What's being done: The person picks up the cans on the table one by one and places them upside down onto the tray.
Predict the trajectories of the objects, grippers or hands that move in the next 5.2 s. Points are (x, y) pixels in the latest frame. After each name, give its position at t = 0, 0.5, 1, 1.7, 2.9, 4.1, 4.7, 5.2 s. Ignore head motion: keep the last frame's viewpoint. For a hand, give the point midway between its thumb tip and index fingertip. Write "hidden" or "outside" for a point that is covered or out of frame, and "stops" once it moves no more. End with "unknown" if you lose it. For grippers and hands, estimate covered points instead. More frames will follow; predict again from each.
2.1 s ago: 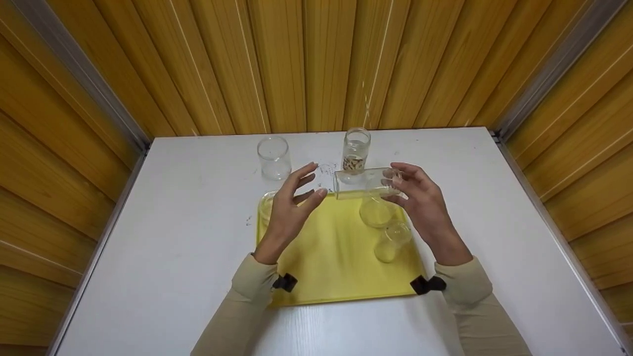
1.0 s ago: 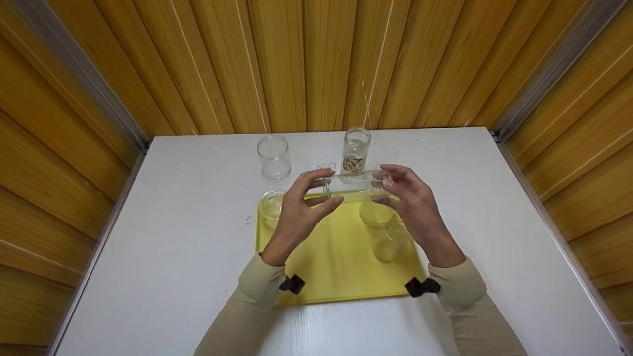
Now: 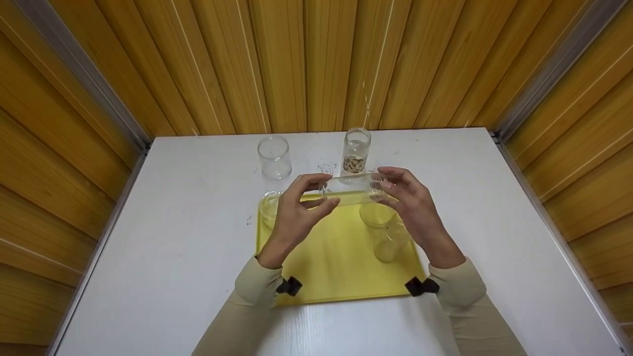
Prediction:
slim clear glass jar: (354, 189) (347, 190) (337, 192) (323, 195) (306, 201) (297, 212) (292, 222) (289, 229)
left hand: (340, 191) (333, 192) (327, 194) (316, 196) (307, 199) (301, 206) (298, 215) (297, 222)
right hand: (387, 180) (395, 176) (403, 176) (413, 179) (415, 200) (412, 220) stops

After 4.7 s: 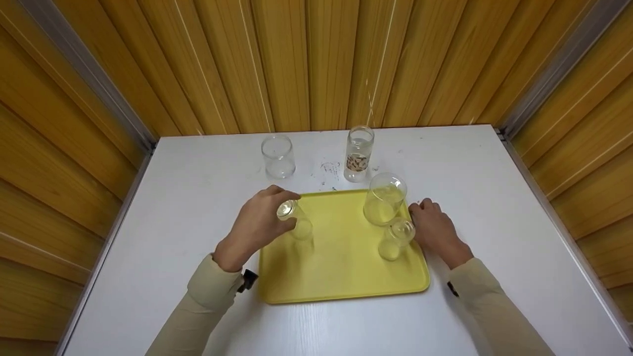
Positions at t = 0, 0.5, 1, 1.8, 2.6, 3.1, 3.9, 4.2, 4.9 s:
slim clear glass jar: (296, 221) (292, 228) (290, 235) stops
left hand: (301, 213) (300, 221) (300, 229) (300, 233) (304, 229) (305, 202) (298, 169) (298, 165) (294, 158)

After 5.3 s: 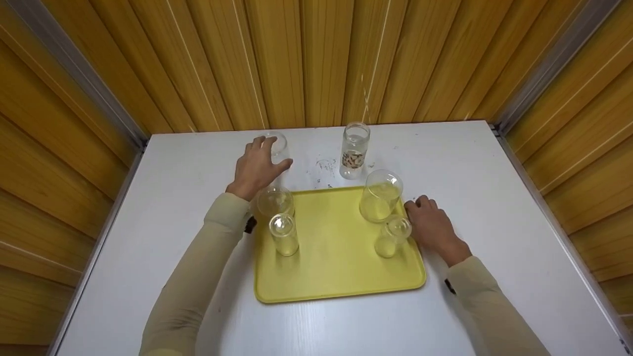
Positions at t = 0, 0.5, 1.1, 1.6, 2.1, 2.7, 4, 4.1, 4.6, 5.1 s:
wide clear glass jar: (273, 153) (273, 153) (273, 153) (273, 153) (273, 153) (276, 154) (282, 153) (283, 152) (289, 149) (297, 148)
left hand: (288, 152) (284, 147) (284, 147) (285, 146) (286, 143) (287, 141) (294, 140) (294, 139) (295, 136) (299, 135)

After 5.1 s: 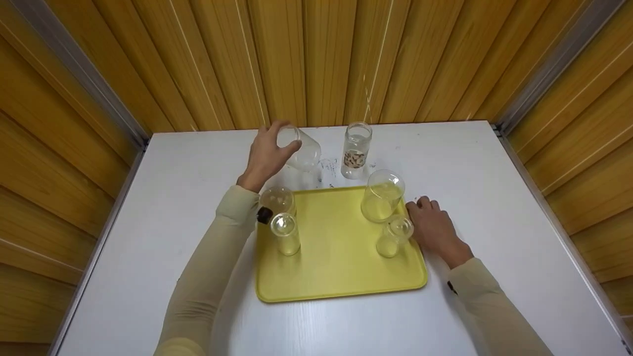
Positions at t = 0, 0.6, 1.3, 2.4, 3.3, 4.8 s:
wide clear glass jar: (299, 147) (301, 149) (305, 153) (312, 163) (314, 168) (318, 173)
left hand: (300, 135) (301, 137) (301, 140) (301, 150) (299, 157) (301, 161)
right hand: (413, 215) (413, 215) (413, 216) (413, 215) (415, 214) (413, 173)

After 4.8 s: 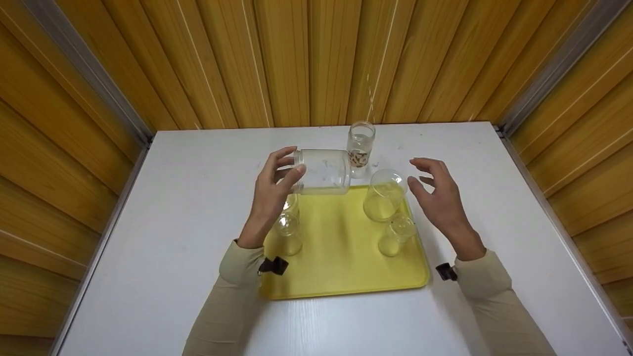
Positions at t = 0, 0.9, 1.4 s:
right hand: (416, 172) (381, 167) (372, 167)

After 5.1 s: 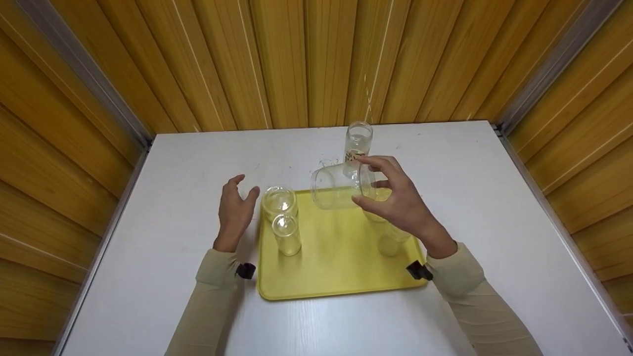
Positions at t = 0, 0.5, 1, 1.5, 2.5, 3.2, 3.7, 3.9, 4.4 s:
wide clear glass jar: (343, 185) (346, 189) (349, 192) (349, 197) (347, 212) (346, 222) (346, 226) stops
left hand: (255, 183) (263, 194) (261, 196) (263, 205) (265, 211) stops
right hand: (361, 183) (357, 188) (355, 192) (353, 198) (348, 213) (345, 220) (344, 223) stops

